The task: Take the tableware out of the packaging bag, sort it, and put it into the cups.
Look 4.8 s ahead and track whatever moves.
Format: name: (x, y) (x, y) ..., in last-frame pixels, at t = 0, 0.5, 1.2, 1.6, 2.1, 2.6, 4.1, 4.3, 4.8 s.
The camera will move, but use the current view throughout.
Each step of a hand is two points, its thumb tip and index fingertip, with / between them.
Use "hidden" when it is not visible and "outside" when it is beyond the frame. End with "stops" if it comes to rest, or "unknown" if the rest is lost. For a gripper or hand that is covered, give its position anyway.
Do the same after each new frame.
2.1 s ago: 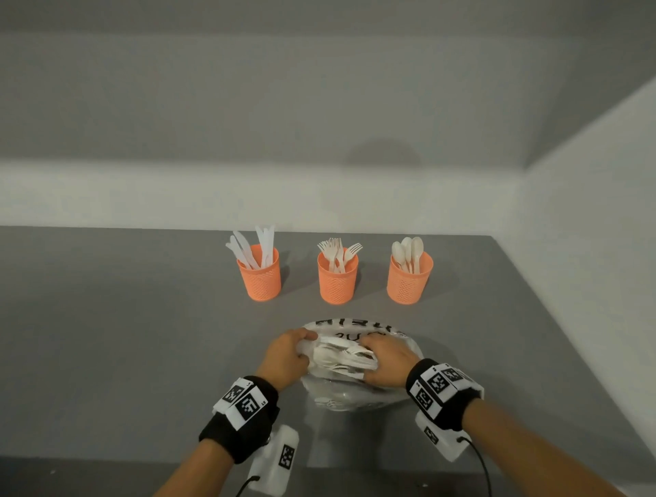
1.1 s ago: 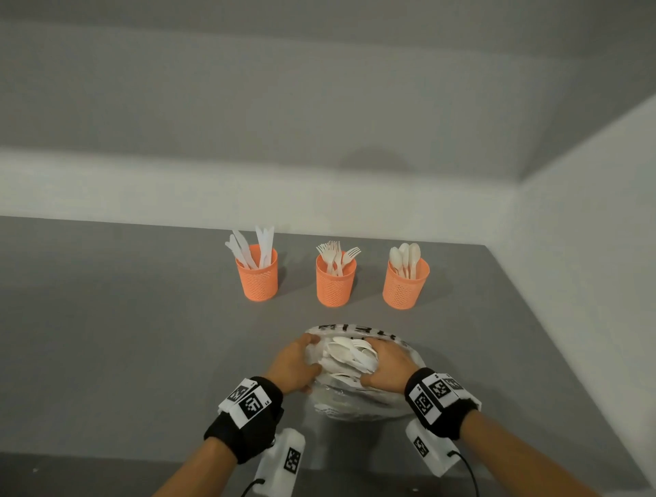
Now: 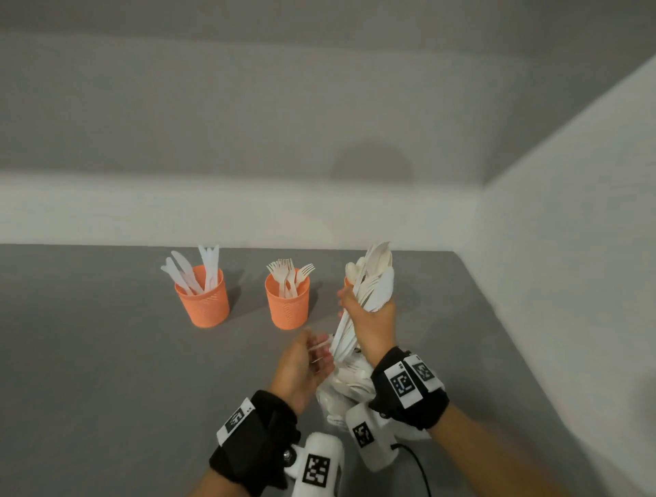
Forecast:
bunch of white plastic cutlery: (363, 302) (298, 292) (255, 301) (271, 298) (249, 290) (259, 300) (263, 297) (264, 298) (268, 299)
few white plastic knives: hidden hidden hidden hidden hidden (220, 276) (210, 266) (226, 284) (205, 264)
left hand: (313, 328)/(330, 339) (277, 305)/(298, 311) (270, 334)/(264, 339) (242, 287)/(241, 289) (242, 276)/(244, 280) (210, 253)/(218, 257) (240, 258)/(236, 266) (257, 278)/(250, 288) (213, 239)/(212, 246)
right hand: (335, 285)/(353, 277) (274, 292)/(283, 284) (236, 299)/(225, 304) (256, 298)/(257, 304) (224, 307)/(232, 285) (238, 293)/(243, 303) (248, 285)/(241, 286) (247, 282)/(246, 279) (247, 288)/(250, 291)

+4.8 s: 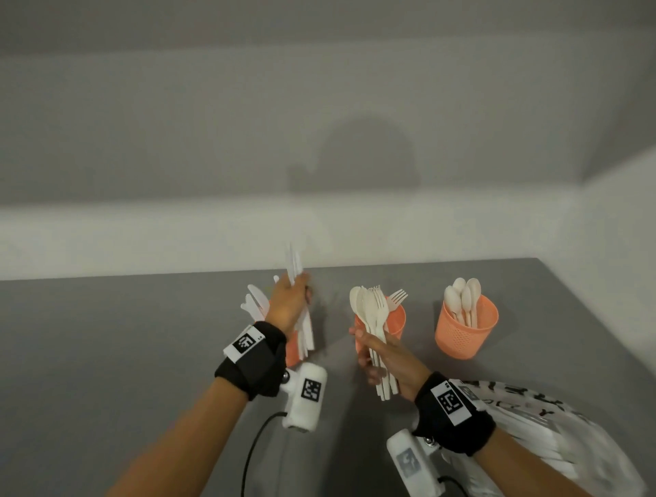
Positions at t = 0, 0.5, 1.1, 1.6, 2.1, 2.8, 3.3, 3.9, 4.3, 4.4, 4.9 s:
bunch of white plastic cutlery: (376, 340) (377, 338) (375, 337) (376, 343) (393, 334) (387, 336) (393, 334) (394, 335) (408, 322) (419, 317) (520, 272)
few white plastic knives: (300, 303) (281, 291) hidden hidden hidden hidden hidden hidden hidden hidden hidden
few white plastic forks: hidden hidden hidden hidden (328, 314) (347, 317) (328, 323) (351, 318) (331, 331) (333, 339) (360, 275)
left hand: (304, 272)/(307, 282) (292, 261)/(288, 278) (321, 281)/(326, 282) (357, 320)/(359, 330) (341, 295)/(338, 293) (354, 303)/(362, 304) (344, 292)/(344, 311) (362, 296)/(370, 303) (349, 305)/(341, 316) (346, 305)/(341, 322) (360, 236)/(369, 271)
right hand: (353, 330)/(348, 329) (357, 323)/(351, 334) (357, 320)/(352, 328) (358, 333)/(347, 336) (373, 326)/(376, 320) (371, 324)/(372, 307) (380, 329)/(376, 335) (387, 320)/(378, 323) (390, 319)/(386, 311) (395, 318)/(392, 311) (502, 250)/(505, 275)

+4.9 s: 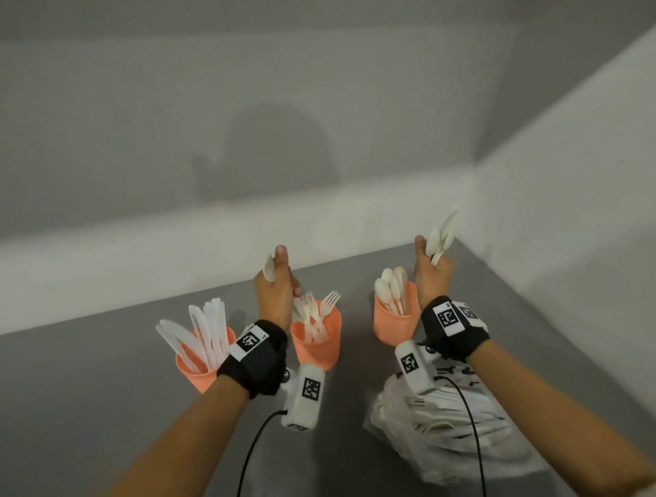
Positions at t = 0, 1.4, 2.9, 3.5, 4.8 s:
bunch of white plastic cutlery: (435, 256) (398, 293) hidden hidden hidden
bunch of white plastic cutlery: hidden hidden (423, 369) (426, 347) (313, 319)
left hand: (278, 246)/(292, 281) (359, 305)/(360, 287) (392, 374)/(404, 341) (395, 380)/(408, 347) (314, 329)/(320, 330)
right hand: (417, 237)/(422, 261) (399, 267)/(395, 268) (426, 388)/(418, 356) (415, 365)/(414, 351) (298, 327)/(298, 322)

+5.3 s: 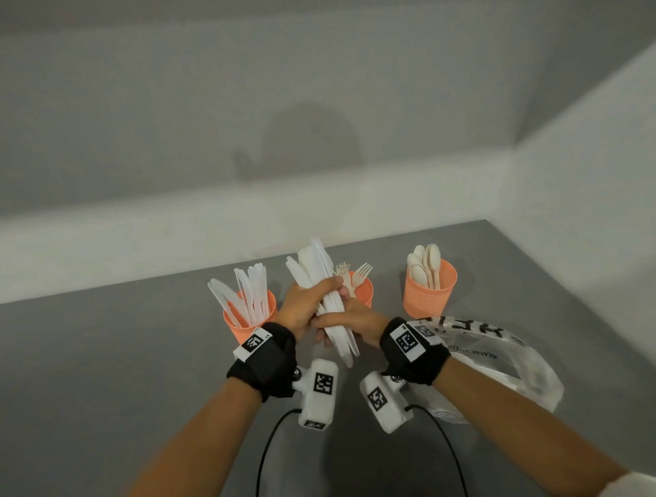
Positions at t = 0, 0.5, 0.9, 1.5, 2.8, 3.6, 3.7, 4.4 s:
bunch of white plastic cutlery: (328, 300) (326, 298) (329, 303) (336, 303) (332, 301) (353, 288) (347, 290) (330, 301)
left hand: (339, 278)/(343, 287) (323, 271)/(330, 284) (313, 279)/(318, 287) (252, 260)/(271, 261) (322, 301)/(318, 304) (339, 301)/(342, 328) (341, 303)/(330, 301) (317, 294)/(321, 301)
right hand: (309, 326)/(308, 318) (305, 300)/(305, 308) (312, 305)/(306, 310) (311, 308)/(307, 308) (310, 307)/(306, 310) (330, 297)/(335, 292) (329, 297)/(342, 281) (317, 300)/(315, 290)

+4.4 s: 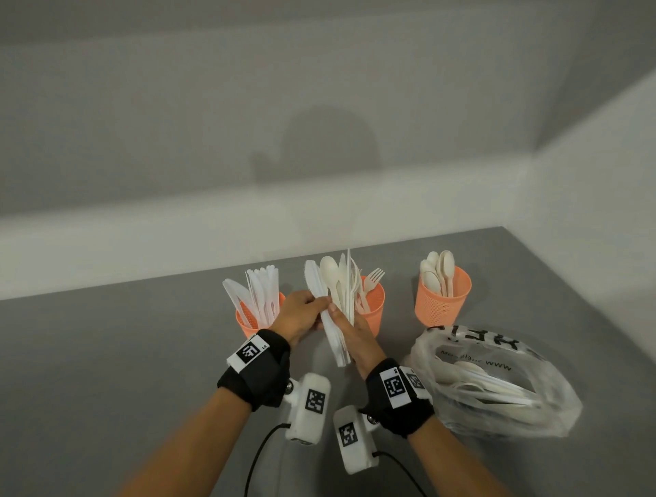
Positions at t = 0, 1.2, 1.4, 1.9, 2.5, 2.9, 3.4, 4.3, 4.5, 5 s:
few white plastic knives: (324, 307) (256, 289) hidden hidden hidden hidden hidden hidden hidden hidden
few white plastic knives: hidden hidden hidden hidden (281, 285) (327, 282) (295, 272) (287, 261) (295, 279) (236, 257)
left hand: (328, 298)/(331, 305) (259, 301)/(250, 281) (263, 297)/(263, 261) (317, 284)/(326, 291) (277, 260)/(282, 261) (348, 278)/(338, 275) (296, 247)/(302, 253) (294, 243)/(297, 253) (317, 259)/(316, 268) (236, 233)/(250, 250)
right hand: (328, 303)/(326, 293) (323, 308)/(323, 307) (320, 316)/(323, 317) (325, 300)/(327, 318) (329, 312)/(335, 325) (330, 306)/(331, 316) (324, 313)/(331, 322) (323, 310)/(318, 325) (322, 311)/(320, 325) (329, 312)/(333, 326)

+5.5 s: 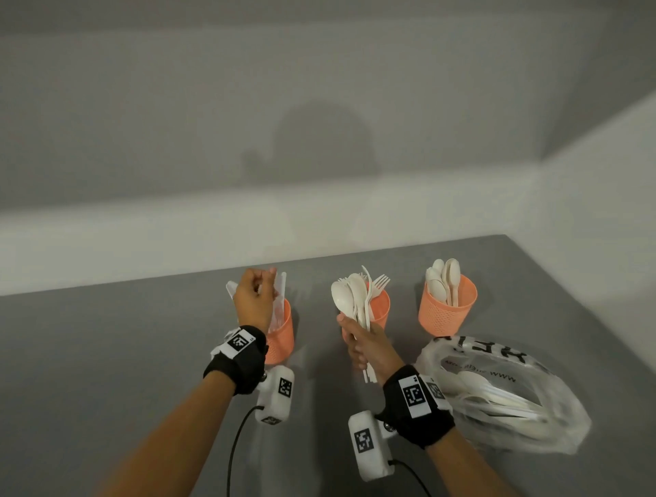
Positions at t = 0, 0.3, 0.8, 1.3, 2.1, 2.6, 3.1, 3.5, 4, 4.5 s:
bunch of white plastic cutlery: (359, 322) (359, 322) (342, 326) (352, 318) (350, 311) (359, 317) (357, 316) (363, 319) (358, 323) (369, 322)
few white plastic forks: hidden hidden hidden hidden (315, 280) (319, 291) (324, 296) (320, 306) (324, 307) (346, 293)
left hand: (269, 266)/(271, 281) (279, 286)/(281, 294) (356, 297)/(356, 301) (345, 264)/(352, 291) (309, 265)/(329, 273) (338, 275)/(337, 271) (329, 285)/(327, 285) (318, 276)/(333, 290) (361, 286)/(356, 293) (379, 286)/(373, 293)
right hand: (339, 316)/(354, 336) (337, 328)/(344, 331) (326, 342)/(332, 348) (339, 315)/(333, 330) (338, 301)/(324, 300) (341, 309)/(337, 306) (352, 296)/(336, 307) (355, 303)/(341, 316) (360, 294)/(341, 324) (367, 294)/(348, 299)

